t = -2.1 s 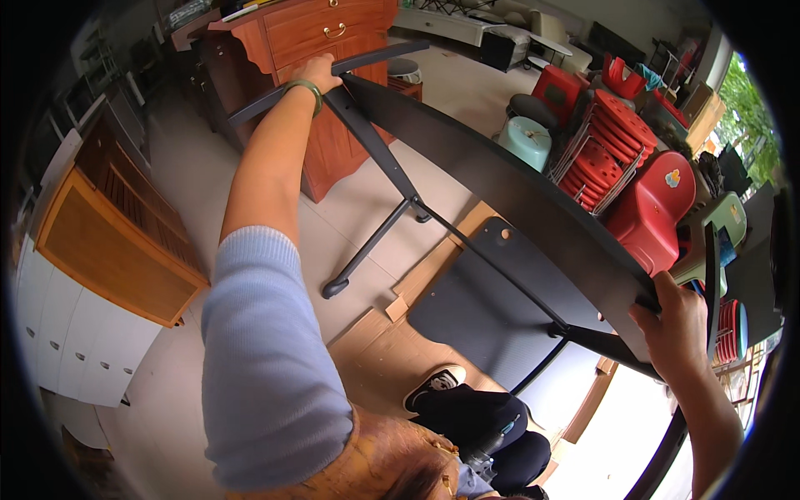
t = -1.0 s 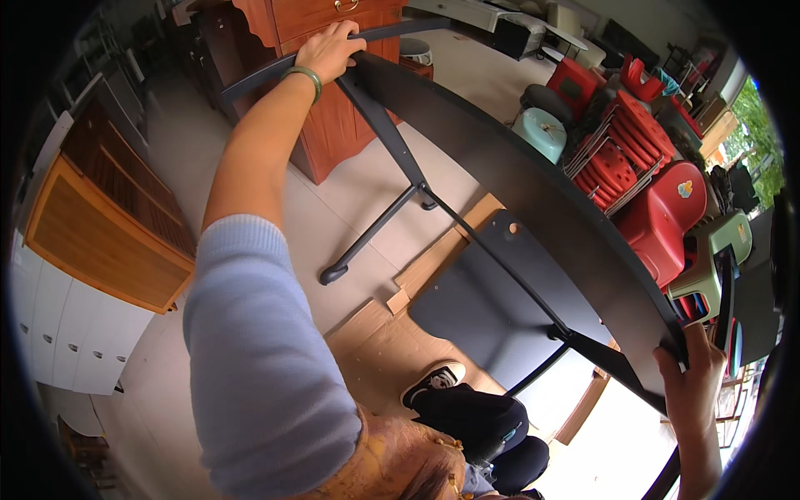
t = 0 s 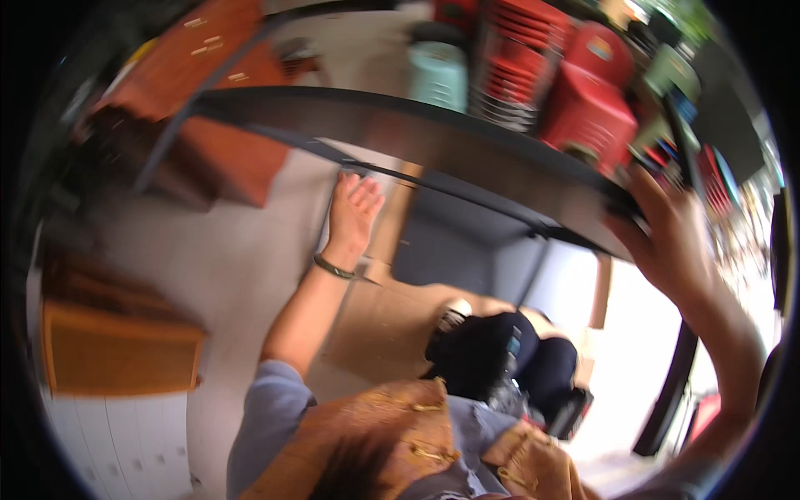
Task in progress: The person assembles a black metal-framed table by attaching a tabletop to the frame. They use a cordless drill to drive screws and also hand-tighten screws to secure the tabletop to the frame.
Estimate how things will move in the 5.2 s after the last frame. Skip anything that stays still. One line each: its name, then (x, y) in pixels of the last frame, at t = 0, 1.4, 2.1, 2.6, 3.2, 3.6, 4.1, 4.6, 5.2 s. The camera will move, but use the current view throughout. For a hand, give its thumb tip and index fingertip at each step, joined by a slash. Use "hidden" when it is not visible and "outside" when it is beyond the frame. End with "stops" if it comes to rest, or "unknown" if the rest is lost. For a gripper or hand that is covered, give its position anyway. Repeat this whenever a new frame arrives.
long black panel: (431, 140) (481, 145) (521, 154) (531, 164) (521, 157) (521, 158) (522, 160) (522, 166) (531, 150)
left hand: (338, 174)/(362, 173) (448, 131)/(476, 120) (487, 159)/(529, 143) (615, 250)/(619, 219) (620, 243)/(620, 212) (618, 244)/(620, 211) (617, 240)/(617, 212) (607, 246)/(613, 218) (597, 222)/(598, 194)
right hand: (616, 217)/(624, 189) (645, 244)/(646, 240) (646, 243)/(644, 231) (651, 253)/(650, 240) (652, 252)/(651, 245) (648, 250)/(648, 247) (638, 252)/(631, 251) (645, 245)/(640, 240) (647, 243)/(650, 241)

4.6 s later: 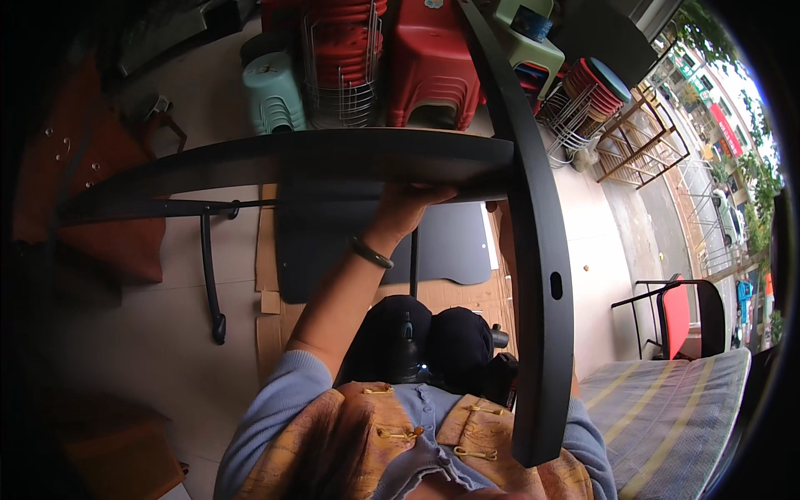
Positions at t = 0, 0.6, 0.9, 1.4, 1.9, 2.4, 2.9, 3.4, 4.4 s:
long black panel: (312, 157) (271, 148) (291, 158) (415, 140) (368, 141) (382, 138) (384, 135) (266, 146) (276, 144)
long silver screw: hidden (482, 169) (486, 181) (484, 184) (474, 196) (472, 199) (472, 187) (472, 174) hidden
left hand: (449, 198)/(443, 164) (420, 178)/(413, 146) (410, 171)/(412, 151) (419, 166)/(429, 168) (377, 153)/(383, 148) (392, 163)/(390, 156) (424, 190)/(405, 171) (415, 165)/(421, 149) (429, 174)/(424, 148)
right hand: (496, 178)/(489, 175) (494, 176)/(497, 172) (493, 186)/(497, 181) (483, 193)/(494, 183) (471, 204)/(480, 195) (469, 205)/(477, 195) (471, 201)/(486, 187) (470, 177)/(482, 175) (481, 172)/(477, 163)

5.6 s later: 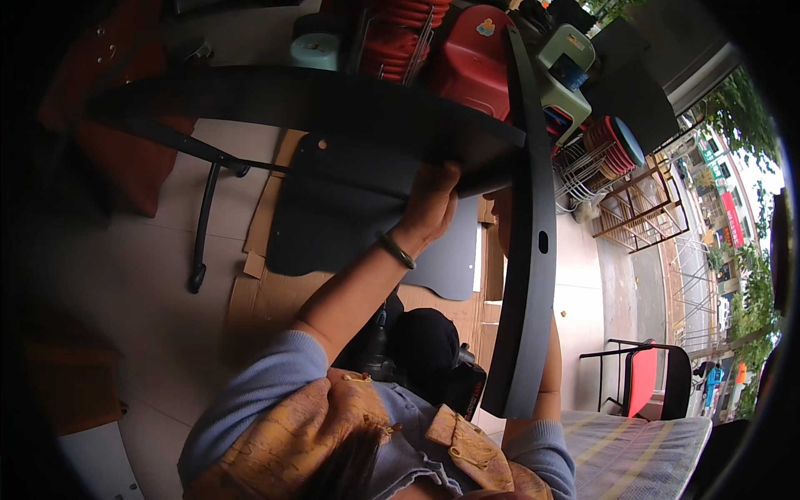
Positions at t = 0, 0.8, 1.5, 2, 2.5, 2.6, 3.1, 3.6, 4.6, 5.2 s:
left hand: (449, 166)/(452, 145) (451, 171)/(449, 154) (471, 174)/(464, 147) (476, 178)/(468, 147) (476, 183)/(468, 148) (477, 186)/(469, 148) (478, 179)/(471, 147) (474, 181)/(466, 149) (475, 187)/(467, 145) (474, 184)/(470, 155)
right hand: (507, 183)/(503, 171) (504, 180)/(499, 178) (519, 189)/(520, 185) (520, 188)/(516, 188) (519, 194)/(515, 188) (522, 194)/(517, 189) (525, 188)/(516, 196) (516, 195)/(507, 189) (515, 199)/(518, 191) (527, 190)/(520, 187)

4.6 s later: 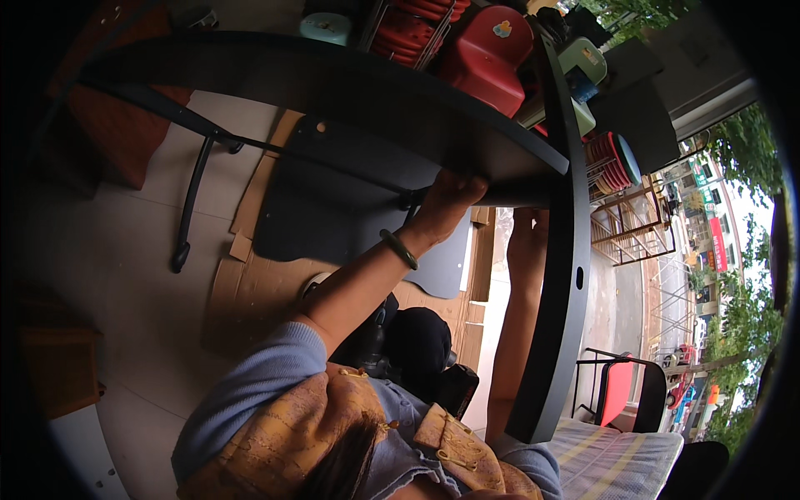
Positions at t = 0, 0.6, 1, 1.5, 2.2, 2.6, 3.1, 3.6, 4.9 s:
left hand: (486, 192)/(479, 147) (484, 189)/(480, 157) (483, 187)/(476, 149) (484, 183)/(477, 153) (485, 187)/(477, 151) (487, 193)/(486, 171) (484, 183)/(482, 164) (487, 185)/(487, 162) (486, 190)/(482, 151)
right hand: (520, 207)/(524, 198) (533, 199)/(525, 194) (525, 199)/(519, 195) (526, 192)/(517, 206) (535, 195)/(524, 200) (528, 195)/(518, 196) stops

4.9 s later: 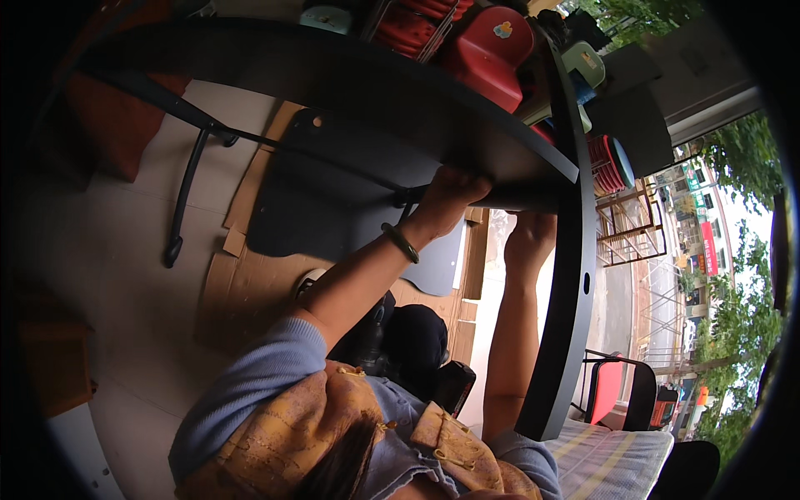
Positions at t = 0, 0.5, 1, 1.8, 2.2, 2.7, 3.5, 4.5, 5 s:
long black panel: (348, 81) (348, 83) (349, 81) (339, 88) (348, 86) (347, 93) (377, 92) (351, 88) (340, 84)
left hand: (488, 190)/(485, 152) (486, 195)/(487, 156) (484, 186)/(485, 162) (474, 188)/(472, 172) (474, 187)/(471, 178) (461, 201)/(462, 181) (461, 193)/(478, 156) (461, 178)/(467, 159) (463, 180)/(459, 181)
right hand: (526, 201)/(531, 187) (519, 202)/(526, 186) (516, 207)/(519, 193) (521, 197)/(511, 180) (508, 195)/(508, 186) (516, 191)/(514, 187) (511, 188)/(513, 186) (512, 190)/(518, 190) (519, 195)/(523, 188)

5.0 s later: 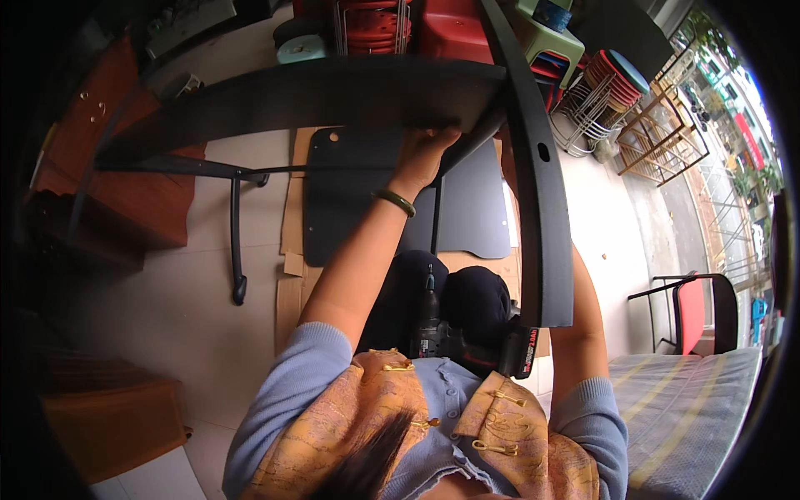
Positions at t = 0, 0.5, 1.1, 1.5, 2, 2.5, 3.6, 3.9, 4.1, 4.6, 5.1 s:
long black panel: (312, 97) (317, 95) (326, 95) (331, 102) (331, 104) (335, 101) (337, 106) (335, 98) (334, 98) (328, 100) (356, 71)
left hand: (453, 132)/(450, 134) (462, 128)/(448, 133) (464, 131)/(455, 124) (463, 141)/(457, 120) (464, 138)/(457, 122) (467, 137)/(458, 113) (480, 147)/(472, 119) (478, 139)/(464, 110) (477, 140)/(464, 111) (458, 142)/(453, 119) (449, 129)/(447, 99)
right hand: (504, 123)/(505, 116) (506, 118)/(501, 115) (517, 122)/(507, 120) (511, 135)/(502, 135) (515, 137)/(504, 137) (512, 142)/(502, 148) (511, 150)/(507, 139) (518, 138)/(510, 131) (517, 133)/(509, 142) (500, 126)/(504, 117) (492, 125)/(497, 116)

